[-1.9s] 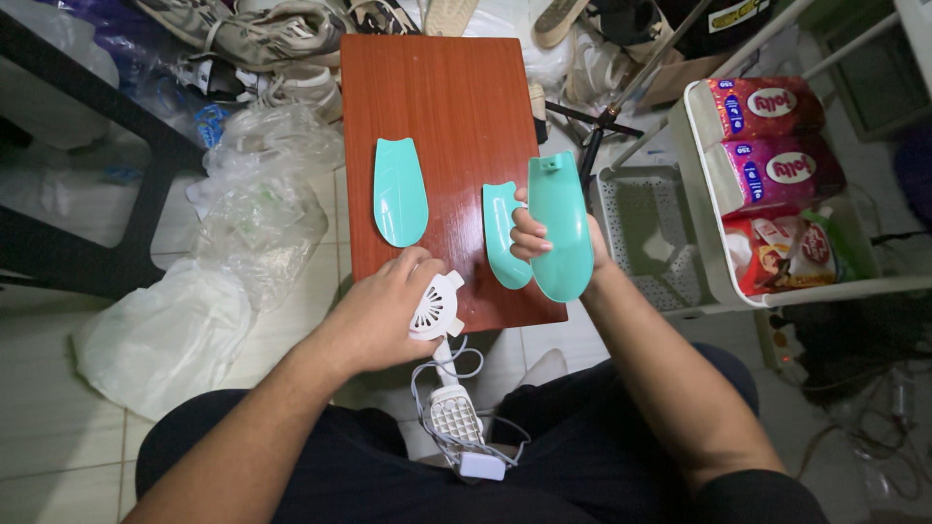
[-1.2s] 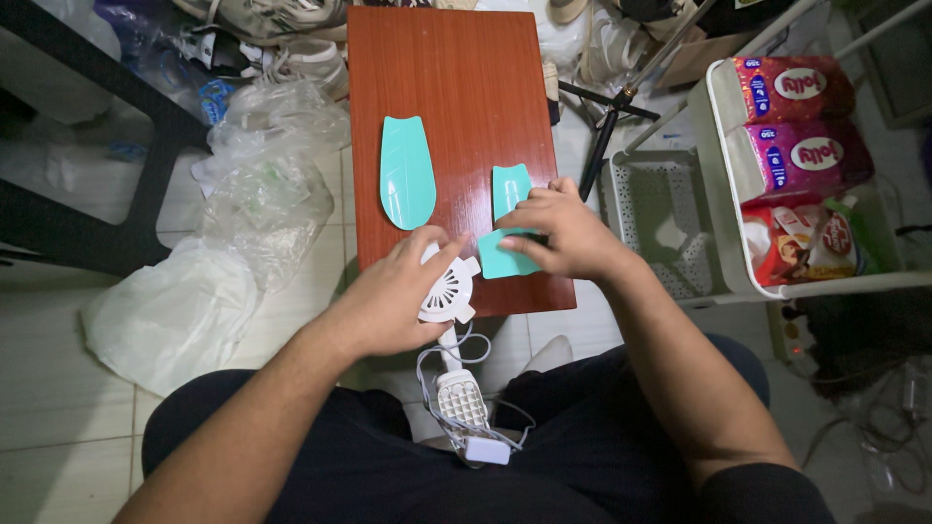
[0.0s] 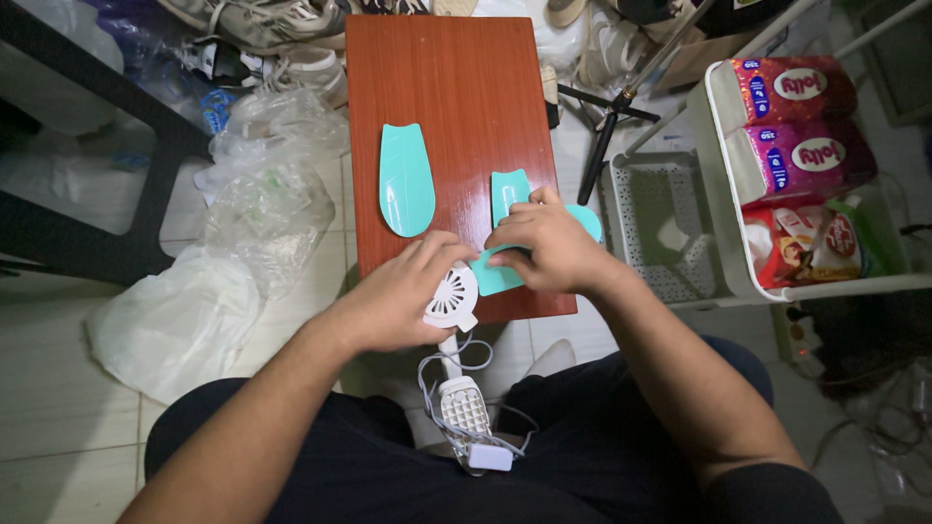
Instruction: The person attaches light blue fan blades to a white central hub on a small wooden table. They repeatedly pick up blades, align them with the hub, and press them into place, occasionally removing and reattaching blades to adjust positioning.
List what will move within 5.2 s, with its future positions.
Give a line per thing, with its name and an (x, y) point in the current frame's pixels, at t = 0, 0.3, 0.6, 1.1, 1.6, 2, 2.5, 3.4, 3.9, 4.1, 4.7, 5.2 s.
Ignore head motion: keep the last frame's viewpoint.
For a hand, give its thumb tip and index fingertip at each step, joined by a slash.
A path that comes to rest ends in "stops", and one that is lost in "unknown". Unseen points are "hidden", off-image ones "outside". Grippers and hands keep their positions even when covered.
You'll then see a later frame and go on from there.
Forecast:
light blue fan blade with sticker: (533, 252) (535, 254) (536, 314) (485, 383) (473, 388) (472, 390) (471, 387) (473, 389) (470, 389) (429, 393) (392, 383) (389, 381)
light blue fan blade: (510, 199) (510, 199) (510, 199) (510, 199) (522, 211) (560, 188) (545, 212) (541, 240) (546, 260) stops
left hand: (457, 330)/(471, 258) (457, 333)/(468, 264) (433, 336)/(454, 265) (454, 325)/(462, 263) (448, 323)/(464, 263) (446, 325)/(461, 263) (445, 324)/(462, 262) (444, 337)/(461, 262) (447, 333)/(467, 265) (437, 323)/(473, 279) (436, 318)/(474, 289) (432, 319)/(468, 291)
right hand: (493, 267)/(493, 254) (495, 268)/(494, 256) (502, 295)/(503, 288) (493, 255)/(512, 251) (523, 227)/(546, 170) (544, 195)/(548, 185) (526, 221)/(527, 208) (524, 236)/(526, 229) (520, 257)/(526, 244) (525, 247)/(531, 235) (526, 252)/(528, 238) (519, 255)/(524, 243)

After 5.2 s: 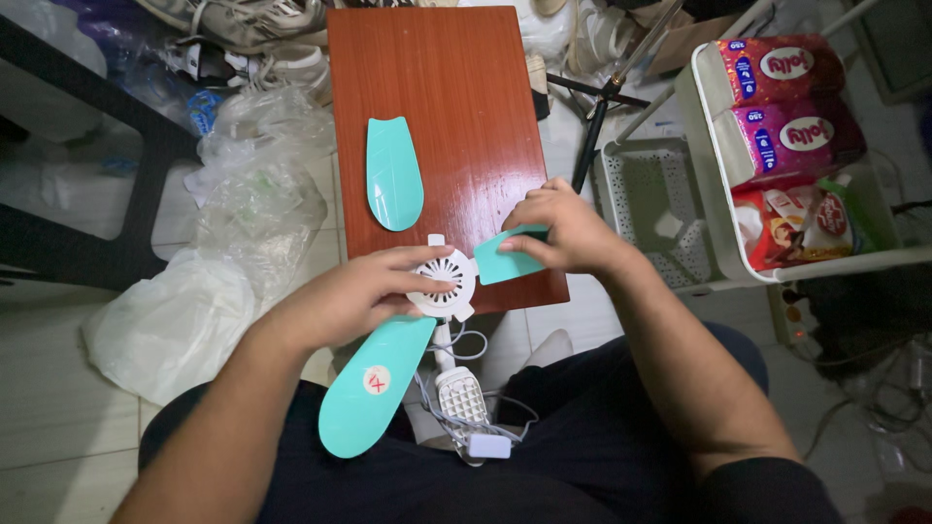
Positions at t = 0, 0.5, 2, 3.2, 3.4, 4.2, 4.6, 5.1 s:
white fan hub with clip and cord: (443, 281) (437, 288) (426, 294) stops
light blue fan blade with sticker: (376, 384) (372, 389) (292, 280) (293, 271) stops
light blue fan blade: (517, 253) (511, 259) (494, 358) (495, 364) stops
light blue fan blade: (393, 175) (393, 175) (381, 180) (516, 175) (511, 182) (524, 215) (508, 247) (502, 253)
left hand: (417, 320)/(452, 291) (410, 325)/(446, 296) (417, 340)/(441, 281) (417, 335)/(437, 286) (417, 334)/(437, 287) (415, 334)/(438, 286) (418, 332)/(441, 286) (422, 331)/(441, 286)
right hand: (505, 252)/(509, 239) (496, 259)/(499, 248) (383, 192)/(411, 163) (519, 194)/(535, 184) (512, 200)/(527, 188) (512, 202)/(504, 203) (497, 250)/(496, 234) (490, 256)/(493, 243)

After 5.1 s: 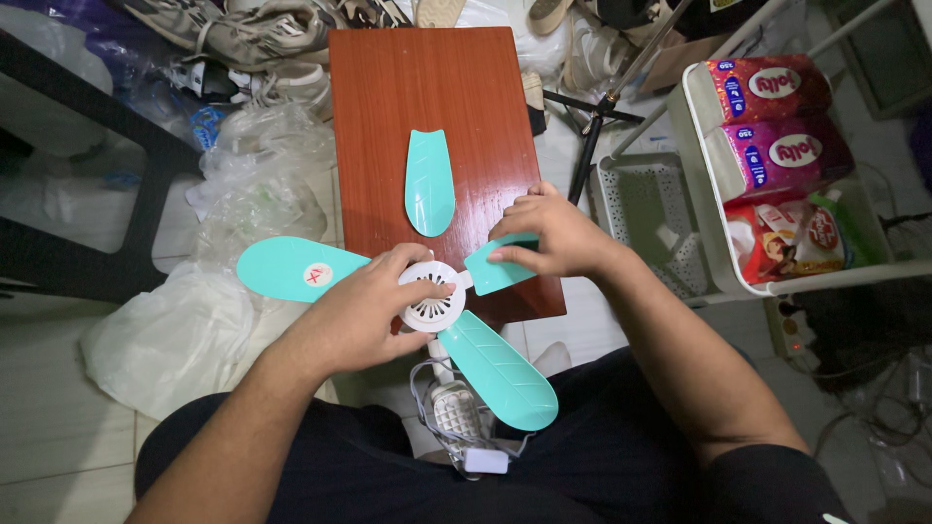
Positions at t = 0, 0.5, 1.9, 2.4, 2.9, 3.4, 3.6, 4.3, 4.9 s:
light blue fan blade with sticker: (306, 272) (306, 274) (351, 208) (357, 212) (359, 214) (355, 213) (354, 212) (355, 214) (389, 201)
light blue fan blade: (499, 373) (500, 372) (430, 410) (420, 416) (417, 418) (421, 415) (420, 414) (423, 418) (391, 418)
light blue fan blade: (508, 261) (507, 261) (523, 322) (519, 335) (519, 336) (521, 334) (521, 332) (522, 334) (512, 360)
light blue fan blade: (428, 182) (428, 182) (428, 182) (427, 187) (486, 180) (520, 219) (514, 224) (567, 214) (513, 251)
left hand: (430, 337)/(448, 293) (430, 340)/(449, 294) (428, 345)/(443, 304) (431, 349)/(448, 312) (429, 349)/(442, 310) (426, 346)/(441, 310) (426, 346)/(441, 310) (426, 349)/(442, 315) (422, 344)/(447, 319)
right hand: (495, 263)/(498, 251) (495, 263)/(498, 251) (493, 306)/(511, 302) (428, 200)/(452, 173) (489, 188)/(484, 178) (514, 228)/(512, 208) (505, 241)/(503, 219) (564, 186)/(527, 177) (497, 244)/(489, 243)

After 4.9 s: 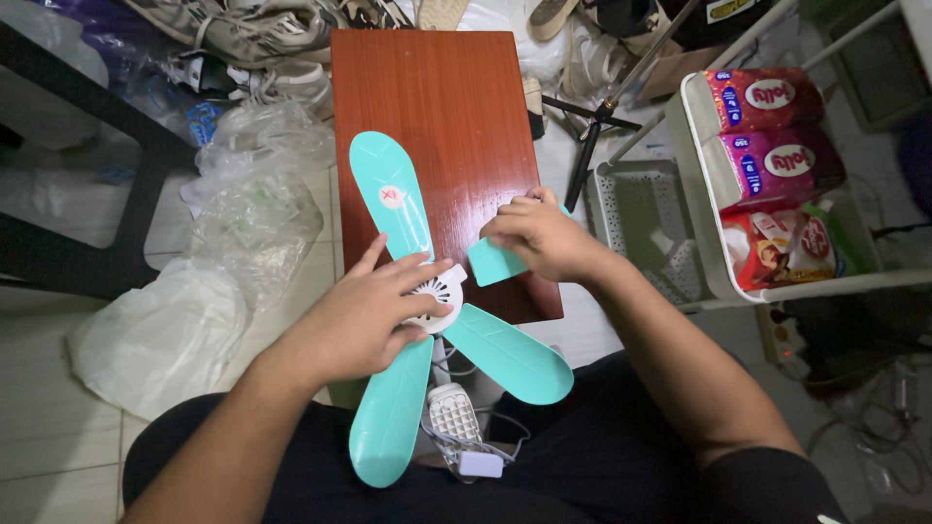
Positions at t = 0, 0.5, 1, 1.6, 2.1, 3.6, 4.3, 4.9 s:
light blue fan blade with sticker: (390, 196) (396, 194) (397, 195) (406, 194) (424, 189) (530, 270) (528, 293) (533, 298)
light blue fan blade: (389, 412) (384, 411) (382, 412) (383, 411) (379, 405) (321, 242) (339, 223) (338, 226)
light blue fan blade: (510, 355) (507, 360) (505, 362) (507, 363) (508, 365) (344, 411) (302, 360) (305, 363)
light blue fan blade: (513, 247) (513, 246) (512, 246) (514, 246) (518, 251) (478, 382) (448, 399) (453, 399)
left hand: (421, 338)/(446, 315) (422, 338)/(445, 314) (420, 340)/(449, 316) (420, 339)/(438, 316) (423, 335)/(431, 297) (426, 325)/(446, 268) (426, 302)/(448, 258) (428, 303)/(447, 257)
right hand: (495, 242)/(487, 241) (488, 246)/(481, 246) (485, 250)/(478, 249) (478, 252)/(470, 255) (483, 257)/(478, 256) (475, 311)/(457, 261) (463, 327)/(455, 271) (465, 329)/(459, 272)

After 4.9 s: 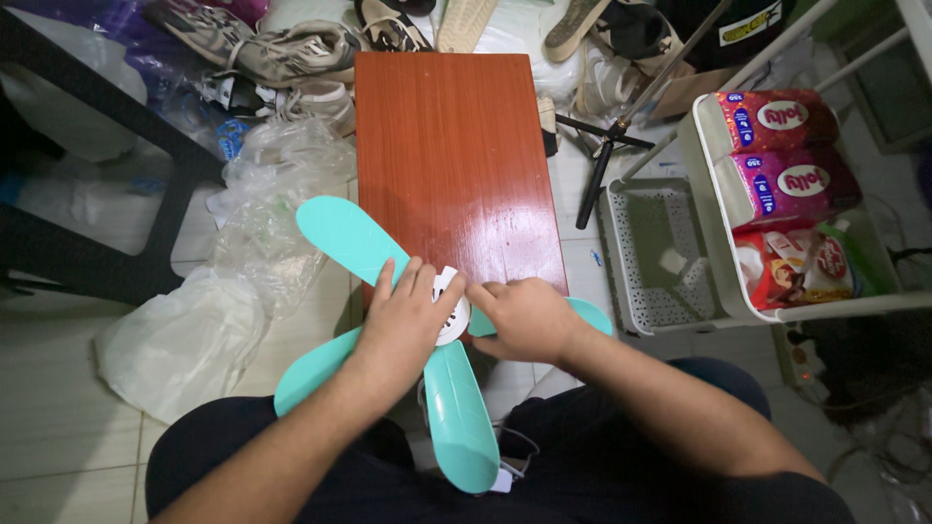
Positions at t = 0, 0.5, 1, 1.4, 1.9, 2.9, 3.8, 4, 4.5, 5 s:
light blue fan blade with sticker: (542, 317) (538, 322) (542, 331) (571, 273) (511, 232) (500, 235) stops
light blue fan blade: (351, 240) (354, 235) (354, 233) (358, 226) (357, 225) (415, 213) (519, 255) (533, 279) (538, 316) (538, 318)
light blue fan blade: (315, 374) (308, 371) (305, 368) (296, 352) (298, 352) (318, 284) (415, 212) (444, 208) (482, 218) (485, 222)
light blue fan blade: (460, 416) (450, 419) (446, 420) (424, 421) (428, 422) (377, 410) (309, 302) (332, 269) (364, 233) (367, 229)
left hand: (437, 317)/(457, 273) (435, 316)/(457, 274) (430, 315)/(453, 275) (418, 311)/(453, 276) (425, 317)/(456, 282) (404, 324)/(456, 282) (425, 356)/(462, 283) (442, 371)/(462, 284) (457, 325)/(469, 295) (461, 317)/(468, 301)
right hand: (473, 345)/(469, 288) (478, 349)/(472, 293) (483, 349)/(475, 293) (528, 218)/(515, 204) (517, 200)/(513, 174) (443, 238)/(458, 160) (487, 312)/(464, 267) (485, 324)/(475, 281) (470, 340)/(479, 285) (476, 337)/(479, 284)

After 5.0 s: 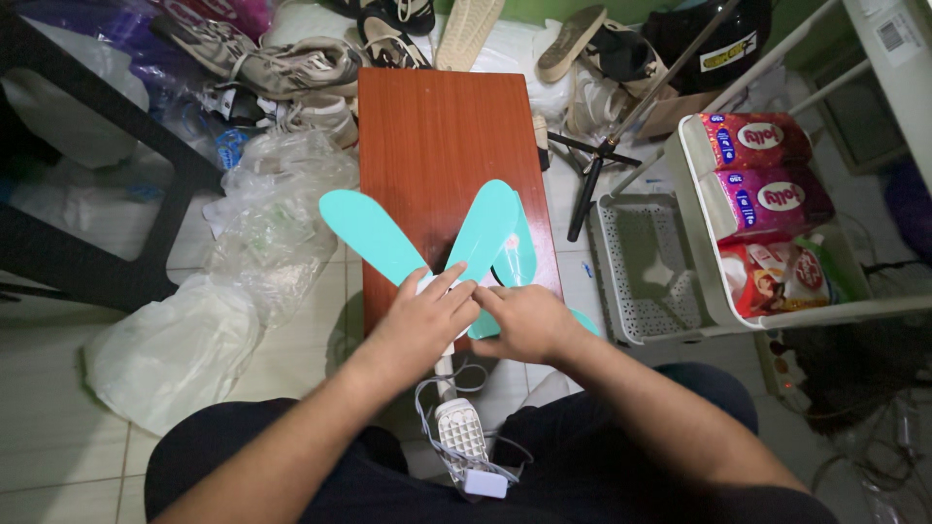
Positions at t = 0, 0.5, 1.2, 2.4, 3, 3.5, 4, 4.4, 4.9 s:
light blue fan blade: (536, 323) (539, 323) (538, 320) (510, 235) stops
light blue fan blade: (484, 233) (491, 233) (468, 229) (483, 242) (518, 276) (517, 319) stops
light blue fan blade: (370, 237) (378, 229) (354, 228) (373, 224) (425, 212) (460, 226) (466, 227) stops
left hand: (460, 325)/(467, 309) (461, 321)/(468, 308) (430, 333)/(456, 291) (437, 339)/(461, 315) (435, 347)/(450, 275) (426, 348)/(447, 285) stops
right hand: (473, 345)/(476, 293) (482, 343)/(479, 293) (539, 303)/(501, 260) (526, 246)/(488, 193) (488, 317)/(457, 271) (454, 347)/(463, 299) (462, 351)/(457, 297) stops

